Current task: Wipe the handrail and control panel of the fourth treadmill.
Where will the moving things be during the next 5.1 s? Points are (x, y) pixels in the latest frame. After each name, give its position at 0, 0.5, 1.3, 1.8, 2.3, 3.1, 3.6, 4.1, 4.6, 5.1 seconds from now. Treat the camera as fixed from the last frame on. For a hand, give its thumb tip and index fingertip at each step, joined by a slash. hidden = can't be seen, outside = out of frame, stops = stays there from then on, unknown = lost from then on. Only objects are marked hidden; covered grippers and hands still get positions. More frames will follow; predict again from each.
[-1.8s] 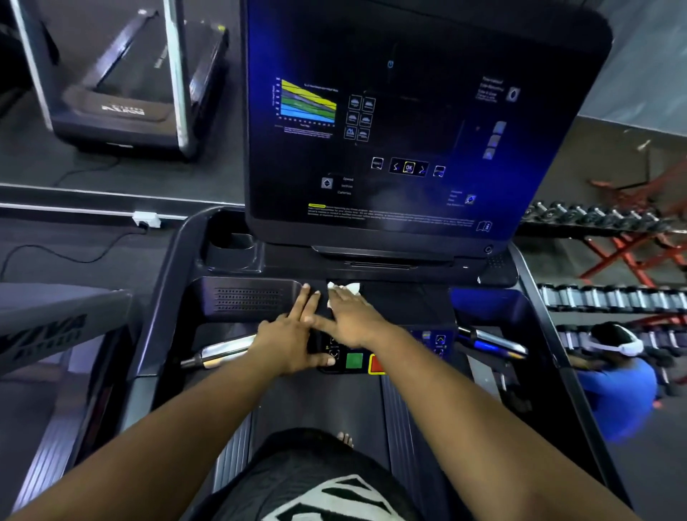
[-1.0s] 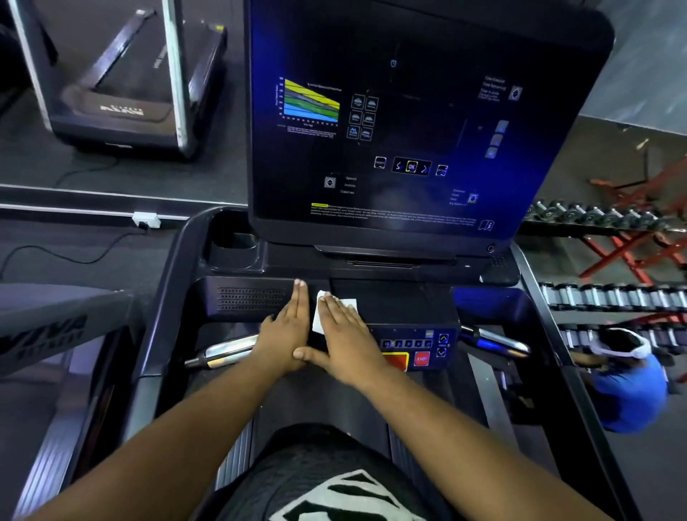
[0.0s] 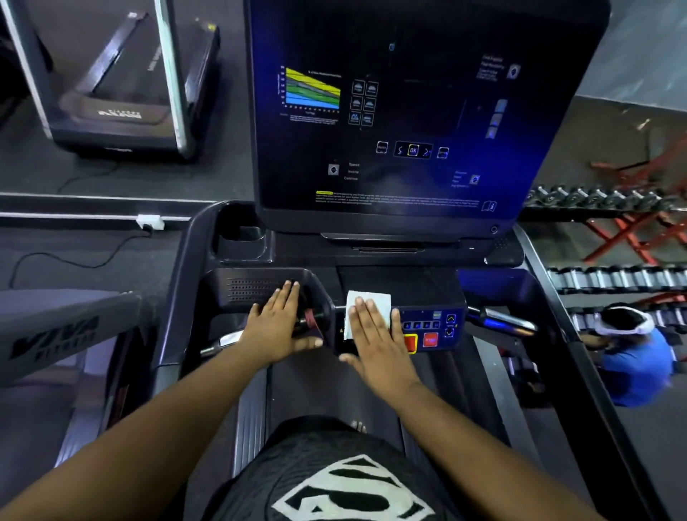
white folded wipe: (368, 310) (367, 282) (348, 154) (304, 71) outside (297, 9) (290, 77) (289, 192) (290, 29) (310, 169)
left hand: (321, 341)/(293, 281) (358, 262)/(348, 295) (341, 139)/(337, 140) (281, 69)/(246, 21) (250, 78)/(234, 25) (253, 96)/(240, 35) (252, 171)/(241, 116) (254, 207)/(243, 132) (263, 197)/(254, 99) (268, 176)/(249, 97)
right hand: (342, 360)/(356, 307) (377, 293)/(362, 265) (355, 154)/(360, 130) (318, 74)/(319, 36) (258, 40)/outside (262, 114)/(288, 3) (273, 158)/(286, 76) (278, 256)/(281, 190) (268, 120)/(277, 22) (291, 238)/(303, 165)

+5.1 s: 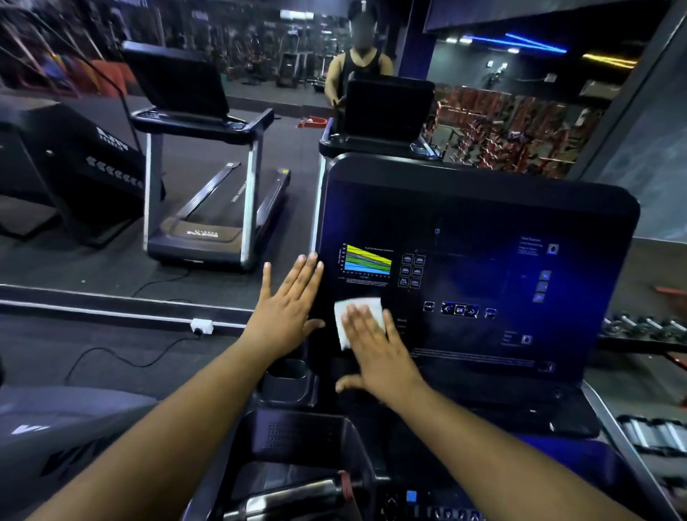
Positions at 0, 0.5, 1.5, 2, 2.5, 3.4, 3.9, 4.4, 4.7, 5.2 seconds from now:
white folded wipe: (360, 320) (374, 242) (404, 293) (445, 242) (435, 354) (447, 339) (487, 254) (501, 297) (491, 379) (563, 212)
left hand: (320, 325)/(314, 263) (343, 281)/(338, 238) (365, 325)/(361, 273) (378, 320)/(369, 263) (381, 327)/(376, 276) (412, 323)/(408, 271) (428, 321)/(426, 259) (439, 317)/(437, 258) (447, 322)/(446, 270) (467, 323)/(471, 265)
right hand: (335, 388)/(353, 315) (359, 307)/(366, 237) (392, 354)/(398, 287) (397, 298)/(437, 233) (433, 413)/(429, 349) (418, 400)/(442, 333) (453, 307)/(480, 244) (455, 347)/(492, 289) (473, 438)/(485, 375) (507, 253)/(558, 200)

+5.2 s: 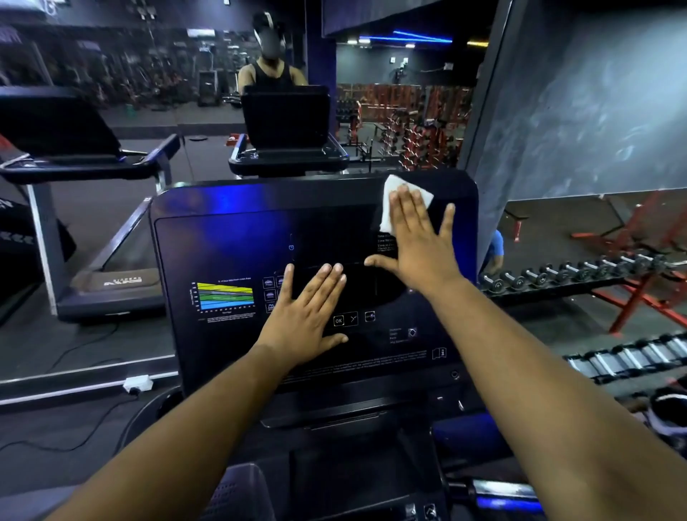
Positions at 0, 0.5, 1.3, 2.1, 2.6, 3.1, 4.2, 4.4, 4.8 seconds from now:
white folded wipe: (406, 204) (414, 365) (420, 341) (443, 343) (447, 287) (461, 216) (395, 194) (458, 198) (456, 293)
left hand: (347, 333)/(338, 273) (353, 333)/(338, 278) (354, 331)/(340, 278) (382, 305)/(373, 252) (383, 305)/(373, 253) (375, 300)/(366, 246) (307, 281)/(287, 227) (307, 280)/(287, 227) (336, 314)/(335, 273)
right hand: (365, 255)/(401, 193) (394, 422)/(409, 364) (399, 394)/(413, 338) (418, 392)/(435, 342) (402, 336)/(441, 285) (411, 256)/(458, 211) (359, 249)/(392, 183) (408, 240)/(458, 189) (408, 334)/(454, 289)

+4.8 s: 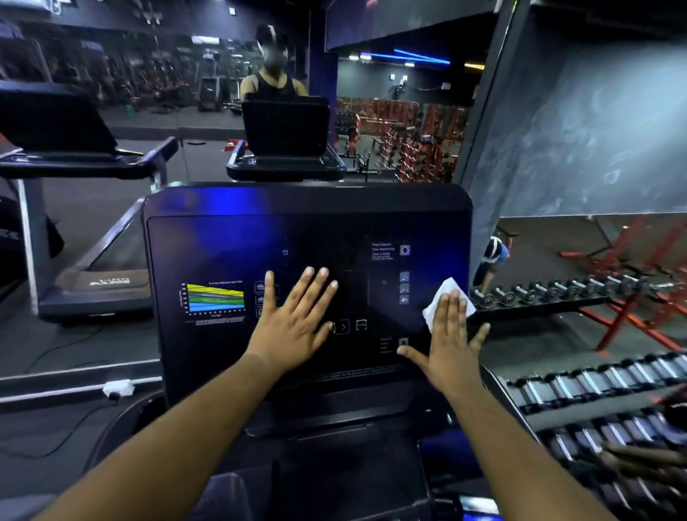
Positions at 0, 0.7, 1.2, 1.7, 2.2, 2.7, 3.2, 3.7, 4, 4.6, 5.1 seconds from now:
white folded wipe: (448, 305) (385, 391) (363, 382) (358, 345) (411, 380) (446, 381) (321, 402) (276, 313) (245, 406) (262, 413) (183, 278)
left hand: (327, 321)/(328, 280) (330, 372)/(332, 327) (330, 374)/(330, 330) (329, 375)/(330, 330) (329, 378)/(329, 333) (320, 388)/(318, 341) (292, 405)/(291, 355) (227, 413)/(203, 350) (195, 421)/(168, 360) (197, 433)/(166, 366) (183, 412)/(152, 352)
right hand: (399, 345)/(446, 300) (358, 447)/(382, 384) (327, 453)/(360, 375) (322, 410)/(359, 337) (363, 428)/(409, 374) (398, 413)/(446, 371) (293, 483)/(314, 397) (246, 388)/(268, 310) (240, 494)/(239, 403) (248, 507)/(261, 415) (177, 345)/(175, 266)

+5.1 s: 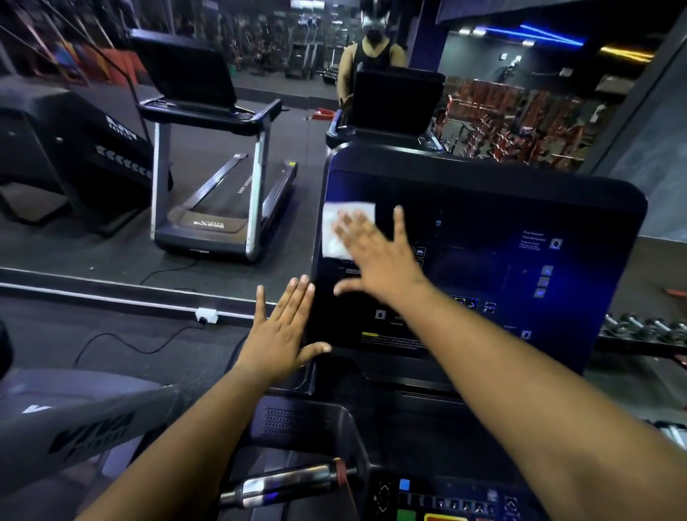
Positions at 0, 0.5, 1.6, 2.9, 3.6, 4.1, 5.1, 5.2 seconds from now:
white folded wipe: (348, 229) (350, 339) (427, 205) (423, 358) (458, 301) (490, 275) (504, 339) (502, 339)
left hand: (328, 342)/(308, 287) (326, 351)/(314, 295) (364, 353)/(357, 297) (382, 346)/(378, 292) (408, 351)/(408, 295) (421, 351)/(423, 296) (461, 339)/(461, 284) (462, 338)/(463, 283)
right hand: (333, 286)/(342, 217) (364, 400)/(350, 333) (399, 260)/(424, 194) (430, 423)/(423, 354) (433, 361)/(457, 296) (479, 327)/(487, 268) (496, 366)/(501, 332) (491, 363)/(496, 331)

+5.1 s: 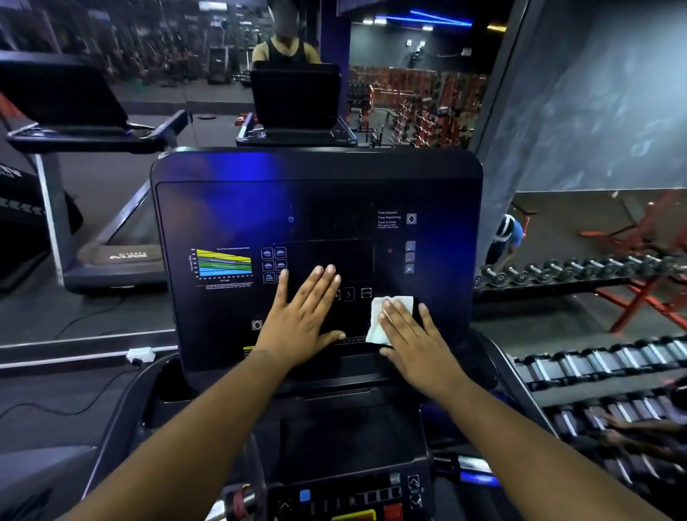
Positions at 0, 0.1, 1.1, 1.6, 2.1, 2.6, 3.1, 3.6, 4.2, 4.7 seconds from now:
white folded wipe: (390, 319) (388, 320) (413, 348) (429, 208) (436, 317) (420, 437) (481, 464) (480, 466) (500, 469) (459, 466)
left hand: (343, 330)/(332, 276) (345, 329)/(334, 274) (346, 327)/(339, 267) (374, 321)/(379, 261) (393, 375)/(403, 321) (413, 449)/(409, 402) (407, 457)/(411, 425) (437, 478)/(446, 429) (444, 475)/(441, 425) (444, 477)/(441, 425)
right hand: (385, 349)/(387, 313) (380, 346)/(382, 314) (391, 392)/(406, 339) (400, 253)/(427, 197) (439, 342)/(429, 311) (434, 468)/(419, 433) (462, 488)/(477, 461) (447, 496)/(469, 447) (447, 487)/(454, 446) (454, 484)/(454, 447)

